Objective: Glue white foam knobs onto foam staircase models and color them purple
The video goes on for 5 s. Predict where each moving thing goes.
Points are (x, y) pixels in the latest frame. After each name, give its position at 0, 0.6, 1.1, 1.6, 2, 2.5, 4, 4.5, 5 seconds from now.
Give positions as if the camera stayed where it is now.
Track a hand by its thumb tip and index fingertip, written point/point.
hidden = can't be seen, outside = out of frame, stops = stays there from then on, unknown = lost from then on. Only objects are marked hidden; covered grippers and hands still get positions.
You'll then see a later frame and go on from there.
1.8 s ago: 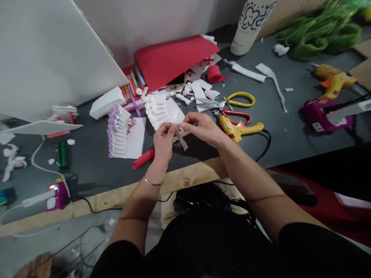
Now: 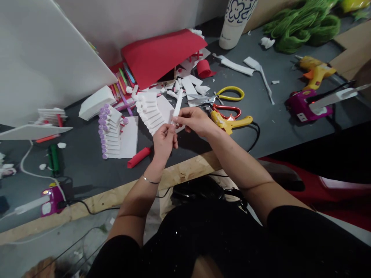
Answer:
white foam strip: (177, 109) (180, 105) (180, 105) (175, 106) (175, 111) (178, 106) (167, 122) (172, 115) (171, 115)
left hand: (178, 123)/(177, 132) (176, 127)/(178, 127) (176, 127)/(173, 130) (174, 128)/(176, 129) (173, 128)/(176, 128) (172, 126)/(170, 128) (167, 123)/(162, 118) (167, 127)/(169, 122) (172, 127)/(172, 127)
right hand: (167, 117)/(175, 121) (170, 115)/(178, 119) (169, 121)/(177, 123) (171, 125)/(177, 120) (171, 126)/(178, 121) (171, 125)/(175, 123) (171, 133)/(172, 133) (169, 122)/(175, 121) (168, 124)/(175, 125)

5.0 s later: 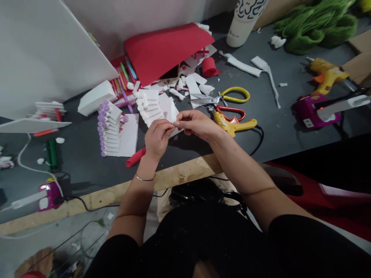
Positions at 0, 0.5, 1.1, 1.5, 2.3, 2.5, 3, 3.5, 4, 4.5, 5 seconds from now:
white foam strip: (173, 115) (176, 109) (175, 108) (177, 104) (179, 108) (180, 108) (179, 113) (183, 120) (177, 123) (168, 121) (170, 120)
left hand: (174, 128)/(174, 128) (173, 126)/(167, 124) (172, 128)/(173, 127) (175, 127)/(172, 127) (174, 128)/(173, 126) (174, 128)/(173, 127) (174, 127)/(167, 128) (172, 124)/(166, 123) (167, 121)/(165, 122) (167, 124)/(168, 124) (170, 124)/(172, 122)
right hand: (169, 124)/(176, 125) (170, 127)/(175, 127) (170, 127)/(175, 123) (170, 122)/(175, 124) (171, 125)/(177, 124) (170, 124)/(176, 125) (168, 128)/(172, 126) (167, 125)/(171, 124) (181, 112)/(174, 109) (170, 124)/(169, 125) (172, 122)/(171, 126)

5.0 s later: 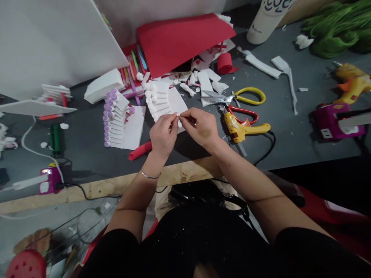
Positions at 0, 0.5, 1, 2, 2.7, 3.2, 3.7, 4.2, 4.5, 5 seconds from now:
left hand: (178, 119)/(180, 118) (179, 118)/(178, 115) (175, 117)/(177, 114) (176, 118)/(177, 113) (177, 118)/(177, 111) (175, 116)/(173, 113) (177, 117)/(177, 114) (176, 117)/(173, 113) (178, 119)/(180, 112) (179, 119)/(176, 112)

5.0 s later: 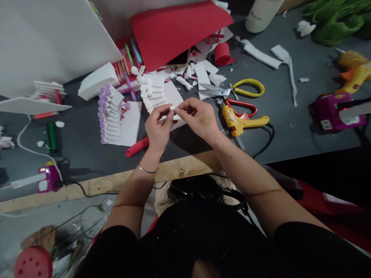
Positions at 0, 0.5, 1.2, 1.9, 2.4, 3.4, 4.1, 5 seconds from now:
left hand: (175, 113)/(172, 107) (174, 113)/(175, 108) (175, 113)/(173, 106) (174, 111)/(171, 108) (175, 113)/(173, 110) (172, 114)/(167, 116) (173, 114)/(168, 114) (179, 111)/(170, 118)

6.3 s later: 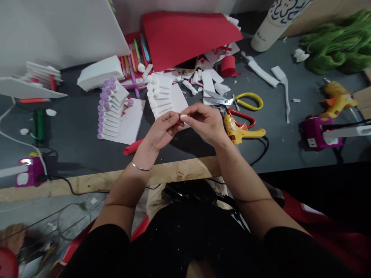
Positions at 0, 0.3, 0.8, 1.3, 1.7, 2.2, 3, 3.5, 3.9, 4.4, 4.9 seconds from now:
white foam strip: (183, 117) (182, 118) (181, 114) (181, 114) (184, 118) (180, 113) (174, 105) (196, 121) (204, 119) (214, 114) (227, 117)
yellow hot glue gun: (235, 131) (235, 131) (235, 131) (235, 131) (235, 131) (235, 131) (235, 131) (234, 131) (238, 137) (239, 139) (243, 137)
left hand: (184, 114)/(176, 120) (184, 118)/(174, 120) (184, 116)/(178, 115) (182, 116)/(179, 116) (187, 124)/(187, 115) (183, 115)/(183, 110) (176, 111)/(173, 103) (199, 125)/(195, 116) (208, 125)/(204, 114) (219, 119)/(215, 110) (232, 122)/(227, 115)
right hand: (180, 119)/(180, 116) (178, 121)/(177, 117) (183, 114)/(180, 113) (183, 114)/(180, 113) (186, 118)/(189, 114) (185, 112)/(188, 112) (211, 119)/(205, 118) (241, 138)/(236, 129) (234, 142)/(236, 134) (232, 145)/(235, 137) (234, 144)/(238, 136)

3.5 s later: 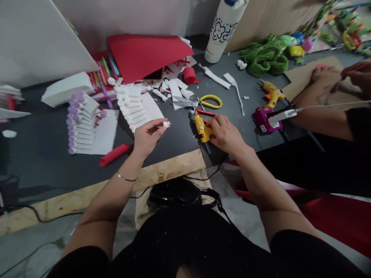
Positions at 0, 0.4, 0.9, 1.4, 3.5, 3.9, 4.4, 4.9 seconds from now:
white foam strip: (166, 124) (169, 121) (180, 116) (190, 117) (182, 113) stops
yellow hot glue gun: (203, 129) (204, 133) (205, 135) (208, 132) (215, 124) (206, 133) (207, 134) (203, 134)
left hand: (168, 127)/(165, 120) (172, 125)/(171, 117) (183, 119)/(181, 113) (194, 120)/(191, 116) (185, 116)/(183, 109) (183, 115)/(180, 108) stops
right hand: (210, 135)/(205, 127) (203, 138)/(203, 131) (201, 141)/(203, 134) (204, 140)/(206, 133) (198, 131)/(200, 133) (191, 140)/(202, 141) (189, 139)/(203, 142) (186, 139)/(203, 141)

